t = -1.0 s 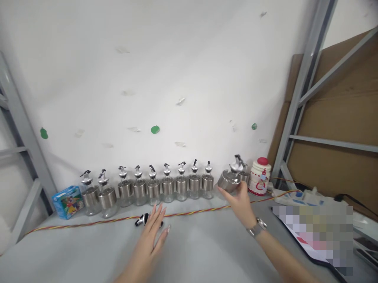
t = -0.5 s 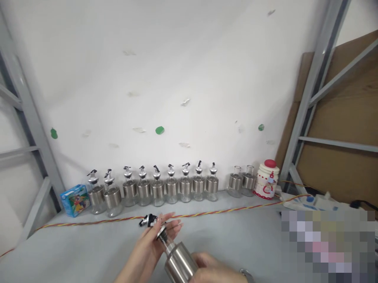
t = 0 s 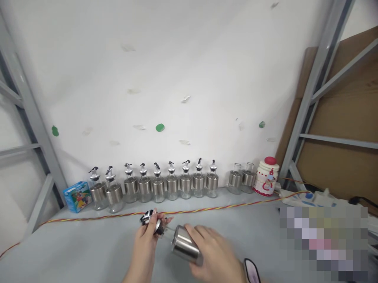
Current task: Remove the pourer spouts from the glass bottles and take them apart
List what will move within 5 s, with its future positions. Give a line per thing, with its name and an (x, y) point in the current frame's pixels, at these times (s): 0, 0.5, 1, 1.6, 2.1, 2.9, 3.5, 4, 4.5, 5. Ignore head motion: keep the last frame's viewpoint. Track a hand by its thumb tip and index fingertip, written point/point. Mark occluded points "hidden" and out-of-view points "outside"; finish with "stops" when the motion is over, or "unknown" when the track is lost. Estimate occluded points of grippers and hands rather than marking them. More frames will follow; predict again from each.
glass bottle with steel sleeve: (187, 244) (219, 197) (232, 190) (223, 182) stops
glass bottle with steel sleeve: (212, 184) (212, 184) (212, 184) (212, 184) (211, 182) (213, 187) (186, 257) (188, 252) (207, 205) (210, 188)
black and silver pourer spout: (157, 226) (142, 214) (179, 224) (174, 214) stops
black and silver pourer spout: (213, 167) (213, 167) (213, 167) (213, 167) (211, 165) (218, 178) (165, 224) (160, 228) (133, 209) (159, 226)
left hand: (158, 213)/(164, 215) (150, 211)/(151, 207) (167, 237)/(178, 225) (173, 237)/(179, 230) (172, 238)/(180, 233) (172, 230)/(176, 221) (164, 216)/(171, 217) (161, 216)/(163, 219) (143, 207)/(144, 207) (156, 229)/(157, 222)
right hand: (194, 262)/(183, 230) (216, 204)/(218, 190) (225, 191)/(231, 185) (225, 195)/(228, 196) (210, 185)/(216, 176) (207, 193)/(216, 182) (191, 261)/(183, 262) (189, 279)/(182, 241) (207, 211)/(207, 190) (208, 190)/(215, 181)

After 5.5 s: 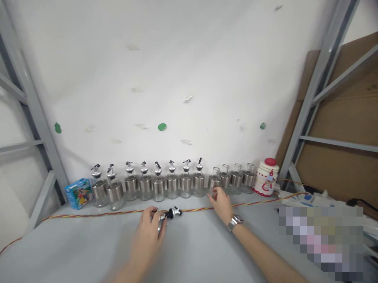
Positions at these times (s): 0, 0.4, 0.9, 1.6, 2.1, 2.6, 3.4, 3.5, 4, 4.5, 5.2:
glass bottle with steel sleeve: (199, 184) (199, 184) (199, 187) (196, 249) (191, 255) (187, 233) (199, 188) (198, 188) (197, 182) stops
glass bottle with steel sleeve: (186, 185) (186, 185) (186, 185) (186, 185) (186, 185) (186, 185) (186, 185) (186, 185) (186, 185) (185, 183) (197, 213)
black and silver pourer spout: (161, 224) (162, 236) stops
black and silver pourer spout: (199, 165) (199, 165) (199, 171) (176, 210) (171, 224) (164, 222) (153, 215) (154, 214) (155, 214) (155, 214) hidden
black and silver pourer spout: (186, 166) (186, 166) (186, 166) (186, 166) (186, 166) (186, 166) (186, 166) (186, 166) (186, 166) (185, 166) (194, 177)
left hand: (162, 220)/(164, 216) (162, 221)/(164, 218) (163, 222)/(166, 219) (169, 217)/(180, 213) (170, 219)/(178, 219) (165, 215)/(169, 214) (157, 217)/(154, 219) (157, 218)/(152, 219) (155, 217)/(150, 213) (158, 216)/(154, 211) (164, 213)/(168, 203)
right hand: (211, 193)/(213, 191) (200, 185)/(205, 173) (197, 185)/(202, 177) (193, 250)/(185, 233) (186, 266)/(178, 239) (188, 239)/(177, 224) (195, 185)/(202, 174) (198, 187)/(208, 175) (195, 197)/(194, 187) (183, 183)/(191, 175) (193, 212)/(198, 198)

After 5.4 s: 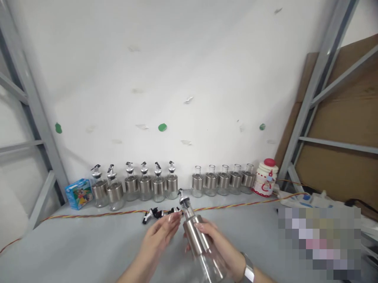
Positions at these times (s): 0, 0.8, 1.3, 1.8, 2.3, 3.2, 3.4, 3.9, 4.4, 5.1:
glass bottle with steel sleeve: (197, 237) (193, 243) (198, 239) (192, 188) (179, 184) stops
glass bottle with steel sleeve: (172, 186) (172, 186) (172, 186) (172, 186) (172, 186) (170, 189) (172, 191) (171, 244) (171, 236) (176, 194)
black and silver pourer spout: (184, 200) (173, 217) (158, 208) (174, 226) (168, 229) (168, 229) (168, 229) hidden hidden hidden
black and silver pourer spout: (171, 167) (171, 167) (171, 167) (171, 167) (171, 167) (168, 174) (169, 175) (157, 209) (153, 210) (157, 219)
left hand: (170, 217)/(178, 215) (171, 216)/(174, 212) (158, 207)/(160, 205) (174, 233)/(178, 221) (172, 228)/(176, 218) (160, 217)/(162, 206) (148, 210)/(152, 201) (160, 210)/(164, 204) (158, 210)/(161, 208) (160, 221)/(164, 213)
right hand: (197, 223)/(192, 221) (187, 260)/(182, 231) (195, 258)/(185, 224) (187, 187)/(192, 176) (189, 193)/(187, 181) (169, 189)/(175, 180) (168, 192)/(176, 180) (171, 233)/(169, 236) (177, 243)/(172, 219) (178, 197)/(183, 180)

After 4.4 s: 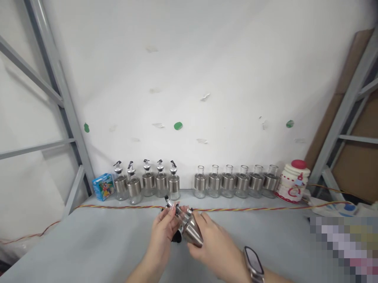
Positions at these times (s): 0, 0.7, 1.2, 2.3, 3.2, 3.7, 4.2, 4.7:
glass bottle with steel sleeve: (193, 233) (198, 192) (187, 189) (187, 183) stops
glass bottle with steel sleeve: (174, 186) (174, 186) (174, 186) (172, 184) (195, 249) (191, 232) (203, 244) (199, 237)
black and silver pourer spout: (172, 207) (175, 215) hidden hidden hidden hidden hidden hidden
black and silver pourer spout: (173, 167) (173, 167) (173, 167) (173, 168) (173, 210) stops
left hand: (176, 207)/(179, 205) (177, 217)/(181, 210) (181, 223)/(183, 209) (173, 215)/(178, 205) (174, 202)/(180, 202) stops
right hand: (195, 241)/(190, 217) (195, 196)/(200, 179) (189, 189)/(195, 176) (169, 185)/(174, 177) (187, 245)/(182, 232) (199, 241)/(185, 218) (194, 245)/(187, 228) (195, 252)/(189, 231)

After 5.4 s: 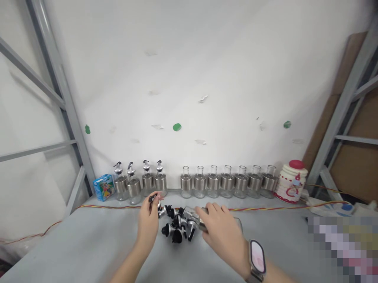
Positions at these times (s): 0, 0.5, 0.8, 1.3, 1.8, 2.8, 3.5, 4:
glass bottle with steel sleeve: (202, 219) (174, 186) (173, 188) (173, 185) stops
glass bottle with steel sleeve: (134, 190) (134, 190) (134, 190) (134, 190) (133, 189) (175, 215) (179, 220) (128, 194)
black and silver pourer spout: (152, 200) (169, 213) hidden hidden hidden hidden hidden hidden
black and silver pourer spout: (131, 169) (131, 169) (131, 169) (131, 169) (129, 169) (207, 246) (206, 253) (216, 230)
left hand: (160, 198)/(162, 195) (177, 212)/(174, 206) (176, 214)/(174, 207) (171, 213)/(173, 204) (143, 191)/(131, 184) (184, 220)/(193, 217) (189, 228)/(197, 228) (138, 192)/(130, 183)
right hand: (207, 224)/(196, 212) (169, 188)/(173, 177) (169, 190)/(174, 176) (173, 199)/(169, 192) (212, 229)/(203, 215) (212, 224)/(201, 245) (201, 262)/(199, 258) (214, 232)/(210, 218)

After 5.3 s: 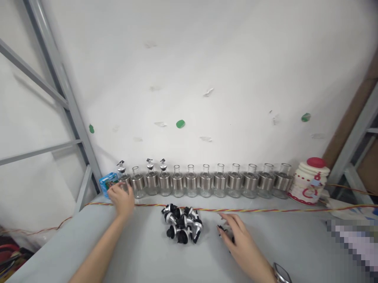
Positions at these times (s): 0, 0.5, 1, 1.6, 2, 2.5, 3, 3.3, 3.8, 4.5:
glass bottle with steel sleeve: (124, 184) (127, 185) (131, 187) (191, 220) (187, 221) (124, 184) (125, 186) stops
glass bottle with steel sleeve: (151, 182) (151, 182) (151, 182) (151, 182) (151, 182) (151, 182) (151, 182) (151, 182) (151, 181) (152, 239)
black and silver pourer spout: (224, 230) (220, 230) (218, 213) stops
black and silver pourer spout: (121, 167) (126, 173) (132, 181) (225, 252) (224, 253) (223, 229) (217, 222) (221, 226) (227, 232) hidden
right hand: (222, 228)/(219, 215) (219, 233)/(217, 236) (221, 221)/(213, 228) (210, 248)/(212, 261) (220, 254)/(212, 245) (222, 232)/(221, 209) (223, 234)/(220, 212) (223, 234)/(219, 213) (223, 234)/(218, 213) (222, 231)/(212, 221)

